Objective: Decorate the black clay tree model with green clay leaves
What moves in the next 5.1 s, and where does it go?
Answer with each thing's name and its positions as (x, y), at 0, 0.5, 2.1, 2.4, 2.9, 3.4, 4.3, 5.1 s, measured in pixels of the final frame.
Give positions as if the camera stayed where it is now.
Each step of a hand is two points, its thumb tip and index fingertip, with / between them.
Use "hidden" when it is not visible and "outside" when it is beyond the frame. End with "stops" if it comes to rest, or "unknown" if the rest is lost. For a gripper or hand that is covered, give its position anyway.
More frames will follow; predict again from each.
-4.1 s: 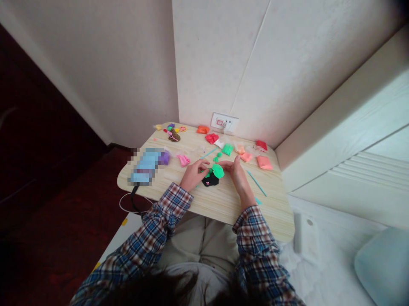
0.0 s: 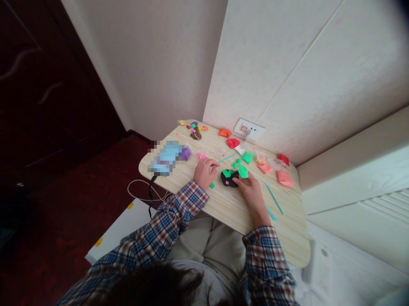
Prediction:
black clay tree model with green top: (233, 177) (245, 161) (242, 178) (236, 183) (232, 184) (235, 187) stops
left hand: (215, 167)/(220, 167) (215, 149)/(242, 151) (234, 173)/(238, 166) (232, 181)/(234, 174) (229, 183)/(232, 173) (229, 185)/(233, 175) stops
right hand: (234, 178)/(234, 173) (247, 162)/(247, 160) (244, 179)/(244, 168) (238, 184)/(237, 175) (233, 186)/(232, 179) (235, 190)/(236, 181) stops

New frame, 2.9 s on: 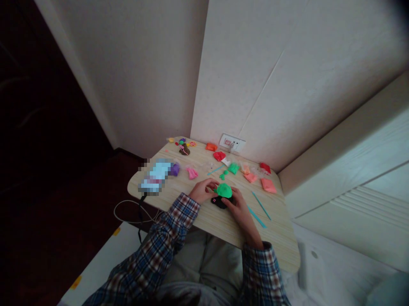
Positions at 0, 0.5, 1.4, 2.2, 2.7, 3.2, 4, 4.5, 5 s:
right hand: (222, 199)/(221, 192) (225, 202)/(225, 194) (224, 202)/(224, 193) (223, 202)/(224, 193) (223, 202)/(225, 192) (224, 202)/(224, 192) (224, 202)/(226, 192) (229, 207)/(232, 195) (230, 207)/(233, 195)

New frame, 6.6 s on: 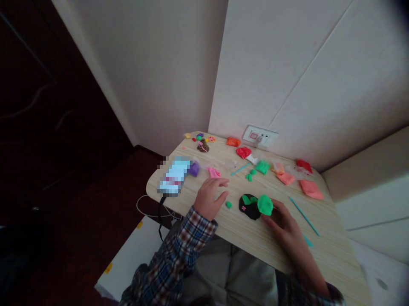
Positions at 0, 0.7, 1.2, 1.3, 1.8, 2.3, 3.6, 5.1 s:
black clay tree model with green top: hidden (254, 204) (253, 198) (253, 197) (252, 195) (252, 196) (256, 209) hidden
left hand: (225, 192)/(227, 181) (245, 198)/(246, 196) (247, 203)/(248, 198) (247, 202)/(248, 198) (249, 200)/(249, 199) (249, 201)/(249, 199) (231, 185)/(235, 182) unknown

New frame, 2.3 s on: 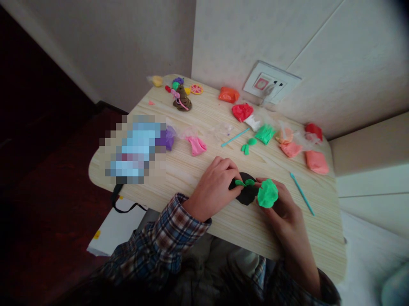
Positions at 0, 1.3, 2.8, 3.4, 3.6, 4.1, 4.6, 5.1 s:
black clay tree model with green top: (251, 190) (258, 214) hidden hidden hidden hidden hidden (255, 200)
left hand: (241, 187)/(242, 184) (219, 168)/(225, 164) unknown
right hand: (259, 201)/(257, 186) (249, 198)/(254, 185) unknown

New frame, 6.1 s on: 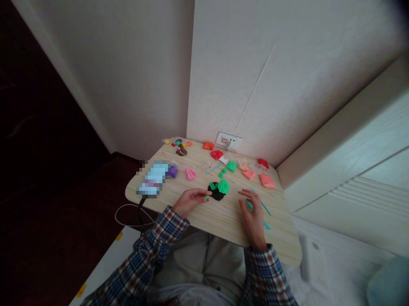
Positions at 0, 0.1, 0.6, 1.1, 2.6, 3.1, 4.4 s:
small green clay piece: (207, 198) (206, 198) (204, 192) (205, 195) (214, 205) (217, 208) (213, 208)
left hand: (210, 199)/(209, 195) (209, 198)/(207, 197) (207, 194)/(206, 192) (210, 196)/(206, 197) (219, 207)/(222, 198) (219, 203)/(215, 207) (210, 205)/(214, 209)
right hand: (242, 201)/(240, 194) (246, 201)/(242, 195) (251, 205)/(247, 201) (246, 213)/(243, 203) (220, 210)/(216, 203) (220, 210)/(219, 209) (213, 210)/(214, 215)

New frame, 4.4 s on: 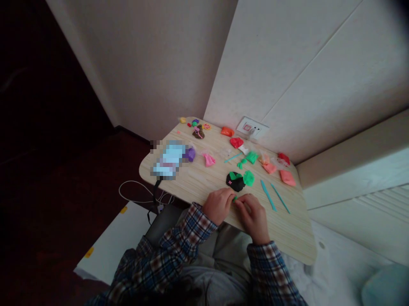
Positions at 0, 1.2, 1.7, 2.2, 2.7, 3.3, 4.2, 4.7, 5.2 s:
left hand: (233, 196)/(236, 200) (234, 193)/(237, 195) (234, 194)/(239, 193) (238, 195)/(237, 192) (233, 194)/(239, 186) (237, 198)/(242, 195) (234, 198)/(239, 192) (234, 199)/(241, 195) (239, 205)/(238, 201)
right hand: (236, 201)/(236, 206) (250, 198)/(242, 212) (239, 200)/(238, 197) (235, 201)/(236, 193) (239, 206)/(236, 196) (240, 208)/(235, 204) (234, 205)/(238, 199) (234, 204)/(233, 202) (239, 205)/(237, 211)

